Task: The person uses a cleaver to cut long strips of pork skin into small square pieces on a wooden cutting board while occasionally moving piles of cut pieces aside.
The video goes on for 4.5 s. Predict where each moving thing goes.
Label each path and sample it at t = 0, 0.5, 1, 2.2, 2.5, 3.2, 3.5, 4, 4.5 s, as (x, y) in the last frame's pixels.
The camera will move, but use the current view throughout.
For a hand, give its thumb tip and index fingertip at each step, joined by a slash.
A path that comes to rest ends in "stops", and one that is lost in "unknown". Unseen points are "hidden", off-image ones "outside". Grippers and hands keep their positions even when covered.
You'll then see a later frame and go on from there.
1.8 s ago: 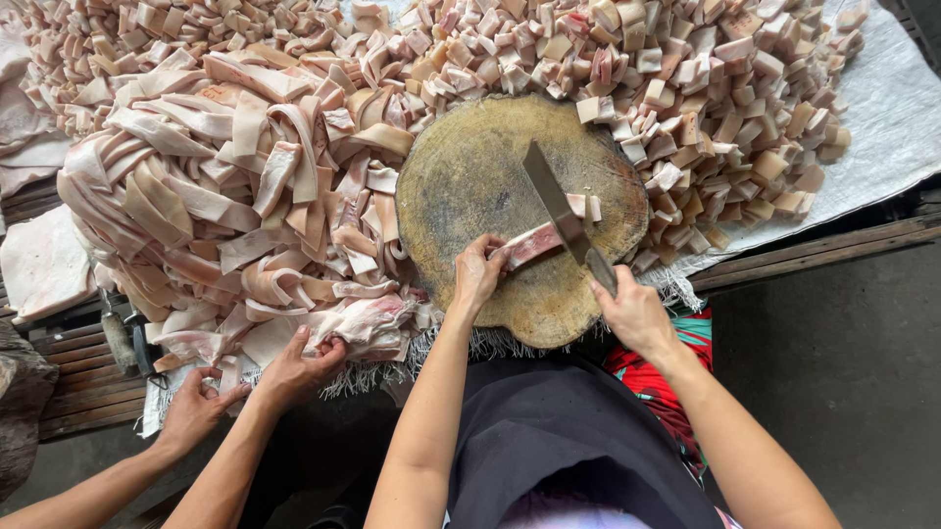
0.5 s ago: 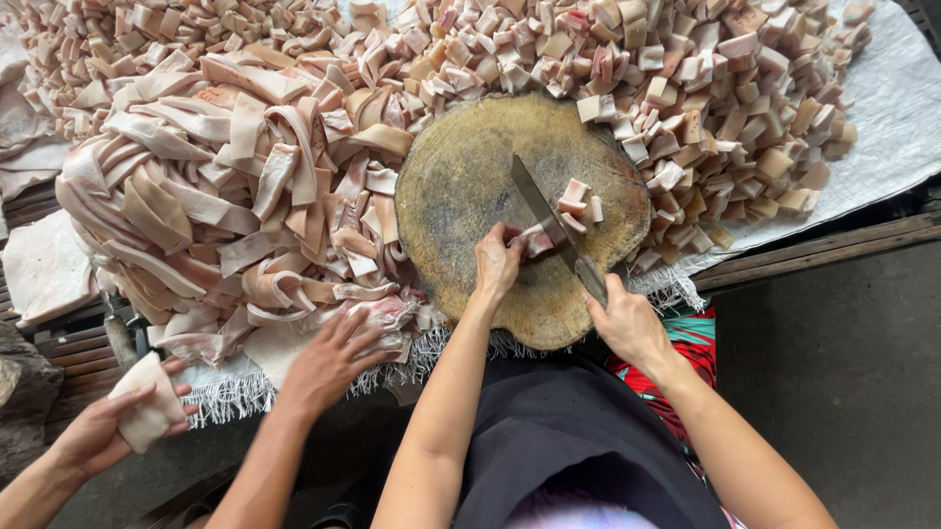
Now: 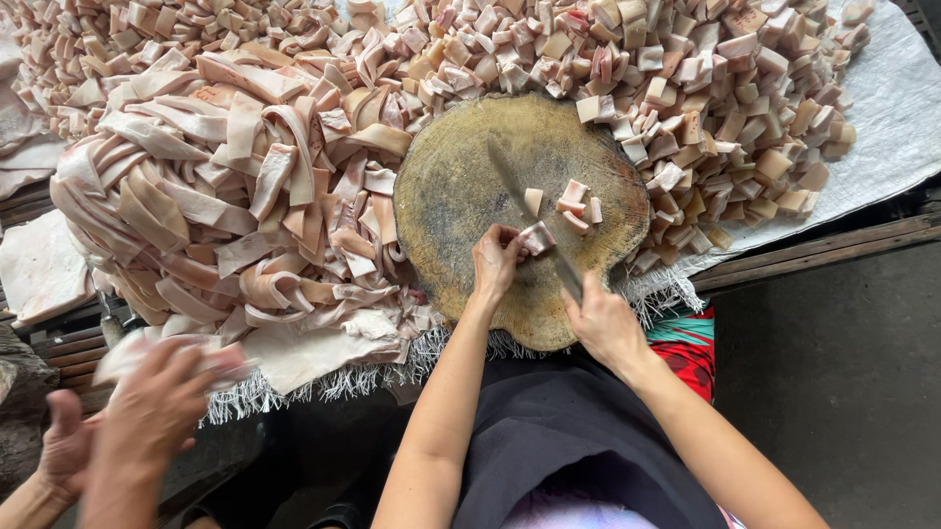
metal cleaver: (532, 216) (618, 195) (671, 193) (663, 189) (595, 191) (579, 198) (578, 190) (588, 189) (613, 206)
pink-streaked pork skin strip: (535, 238) (520, 227) (611, 200) hidden hidden hidden hidden hidden hidden
wide white pork skin strip: hidden hidden hidden hidden hidden hidden hidden (354, 154) (479, 203)
left hand: (517, 239)/(517, 235) (510, 220)/(510, 212) (630, 221)/(613, 179) (422, 165)/(421, 159) (336, 189)/(325, 171) (354, 112)/(345, 105) (342, 136)/(343, 144) (357, 170)/(358, 144) (447, 240)/(437, 237)
right hand: (568, 292)/(584, 293) (643, 259)/(635, 270) (673, 275)/(681, 283) (672, 272)/(688, 273) (621, 269)/(638, 263) (597, 265)/(616, 262) (598, 261)/(618, 258) (608, 262)/(627, 258) (628, 283)/(650, 275)

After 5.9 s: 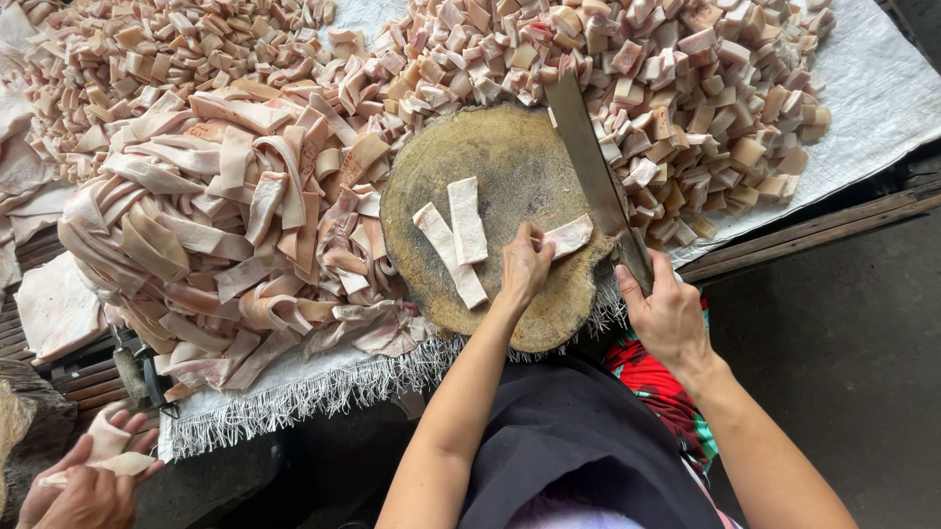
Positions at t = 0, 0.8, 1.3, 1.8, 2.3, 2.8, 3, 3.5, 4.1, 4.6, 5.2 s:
metal cleaver: (594, 169) (558, 152) (565, 190) (641, 155) (622, 149) (692, 175) (705, 183) (629, 194) (608, 202) (602, 205) (552, 207)
short pork skin strip: (566, 237) (552, 235) (550, 245) (605, 197) (588, 197) hidden hidden hidden hidden hidden hidden
wide white pork skin strip: (468, 220) (468, 220) (468, 220) (468, 220) (468, 220) (468, 220) (468, 220) (473, 213) (464, 218) (527, 237) (524, 241)
left hand: (548, 243)/(541, 240) (538, 240)/(534, 229) (543, 250)/(545, 244) (581, 218)/(577, 178) (566, 193)/(578, 177) (621, 211)/(631, 193) (622, 162)/(627, 164) (496, 203)/(461, 172) (456, 234)/(451, 219) (498, 251)/(494, 237) (495, 250)/(494, 241)
right hand: (621, 272)/(640, 255) (593, 270)/(608, 260) (593, 256)/(600, 269) (648, 250)/(662, 243) (641, 247)/(654, 238) (687, 275)/(700, 269) (693, 277)/(698, 278) (646, 280)/(659, 279) (629, 285)/(655, 268) (625, 283)/(643, 277) (588, 276)/(605, 278)

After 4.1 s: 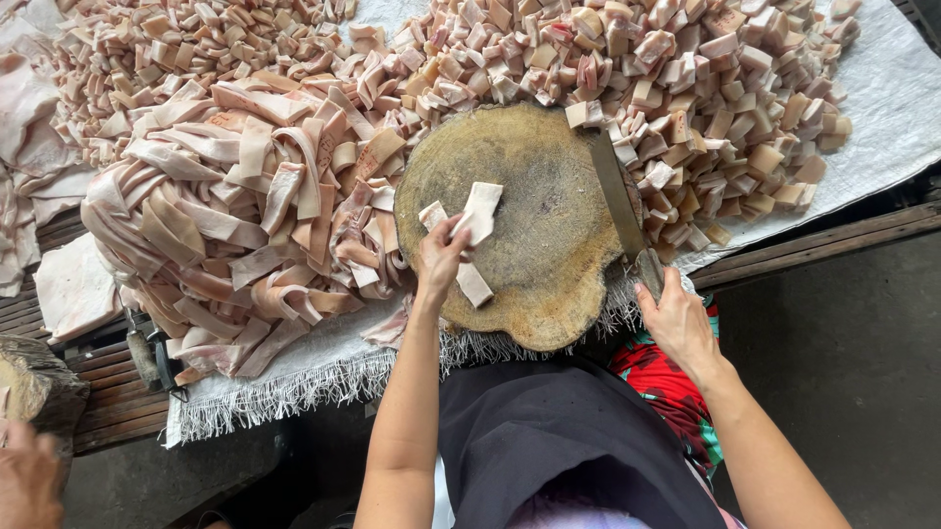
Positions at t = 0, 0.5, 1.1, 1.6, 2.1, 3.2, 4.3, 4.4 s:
metal cleaver: (620, 203) (614, 206) (564, 206) (552, 197) (573, 127) (566, 210) (554, 200) (558, 182)
wide white pork skin strip: (476, 215) (538, 236) (535, 240) (541, 237) (546, 238) (531, 237) stops
left hand: (469, 229)/(464, 215) (509, 248)/(505, 234) (506, 247)/(505, 238) (516, 247)/(516, 238) (524, 241)/(524, 232) (519, 235)/(520, 225) (536, 246)/(528, 228) (521, 248)/(510, 225)
right hand: (638, 286)/(665, 271) (635, 284)/(652, 279) (598, 276)/(614, 279) (582, 273)/(602, 268) (604, 258)/(620, 250) (600, 283)/(615, 287) (587, 272)/(598, 282) (591, 269)/(599, 272)

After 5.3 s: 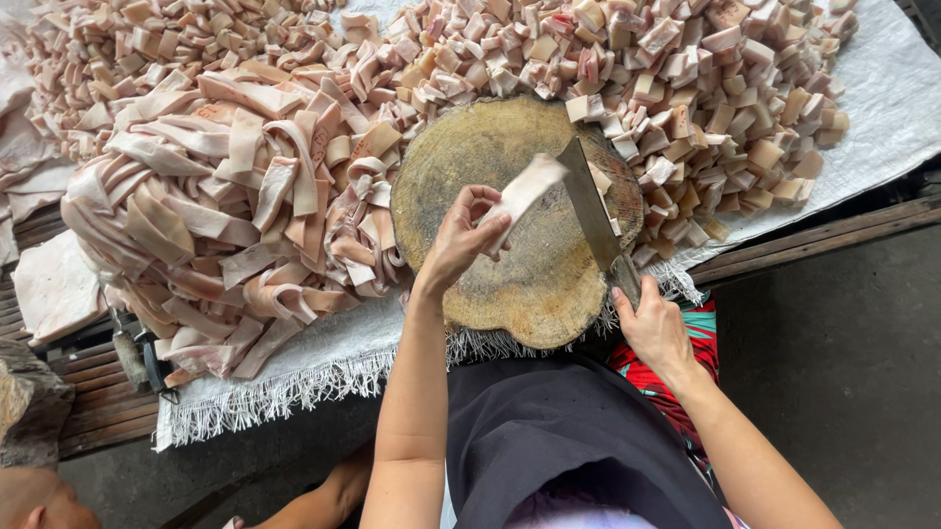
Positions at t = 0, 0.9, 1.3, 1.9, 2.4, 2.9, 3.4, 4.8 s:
metal cleaver: (593, 213) (537, 209) (527, 123) (549, 182) (530, 220) (535, 173) (553, 156) (528, 181)
long white pork skin strip: (522, 194) (500, 241) (493, 230) (490, 243) (494, 247) (523, 245) (529, 241) (522, 245)
left hand: (504, 222)/(496, 204) (459, 257)/(457, 247) (463, 257)/(462, 249) (468, 258)/(468, 249) (475, 257)/(474, 249) (503, 254)/(503, 245) (510, 249)/(511, 241) (511, 244)/(511, 230)
right hand: (616, 290)/(637, 287) (567, 269)/(592, 264) (575, 251)/(591, 238) (588, 264)/(603, 265) (573, 284)/(592, 286) (575, 277)/(590, 278) (592, 265)/(610, 266) (574, 281)/(587, 266)

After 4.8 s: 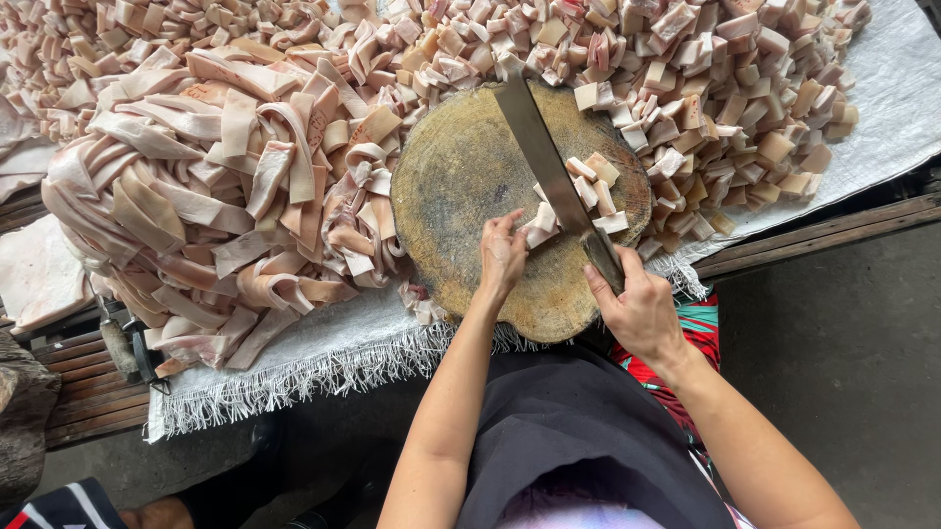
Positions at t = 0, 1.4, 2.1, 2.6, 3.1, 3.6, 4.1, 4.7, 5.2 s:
metal cleaver: (548, 165) (654, 181) (656, 170) (663, 167) (660, 172) (659, 166) (653, 172) (654, 180) (663, 173)
handful of pork skin squares: (585, 195) (621, 147) outside outside outside outside hidden hidden hidden
left hand: (523, 229)/(523, 215) (622, 204)/(585, 135) (571, 61)/(620, 2) (590, 62)/(623, 25) (618, 41)/outside (593, 41)/(601, 9) (518, 50)/(529, 36) (485, 61)/(453, 34) (432, 58)/(409, 46)
right hand: (591, 270)/(604, 255) (653, 270)/(669, 267) (651, 252)/(663, 255) (652, 256)/(661, 258) (650, 253)/(662, 260) (652, 251)/(660, 256) (654, 258)/(668, 257) (652, 263)/(674, 259) (651, 261)/(663, 265)

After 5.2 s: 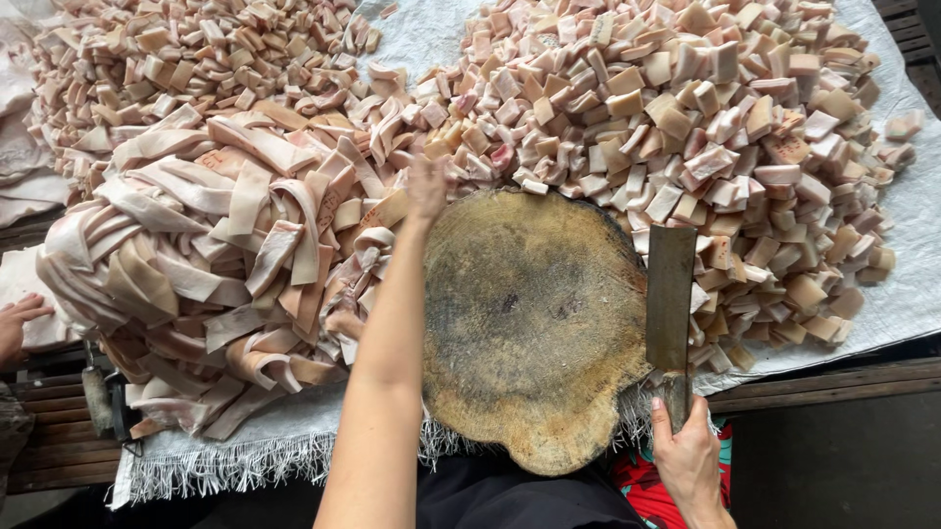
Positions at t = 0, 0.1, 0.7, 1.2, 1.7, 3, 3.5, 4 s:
metal cleaver: (670, 309) (668, 307) (607, 321) (600, 314) (608, 329) (638, 336) (658, 345) (649, 343)
handful of pork skin strips: hidden hidden (372, 228) (337, 263) (426, 336) (479, 351) (484, 326) (473, 319)
left hand: (441, 161)/(420, 146) (403, 213)/(358, 179) (406, 223)/(357, 188) (325, 254)/(333, 243) (440, 305)/(431, 286) (515, 280)/(509, 295) (484, 297)/(481, 262) (527, 353)/(477, 296)
right hand: (656, 404)/(669, 407) (654, 404)/(668, 405) (623, 416)/(647, 398) (614, 406)/(635, 395) (630, 422)/(648, 406) (650, 427)/(670, 408) (667, 446)/(695, 424) (655, 434)/(684, 423)

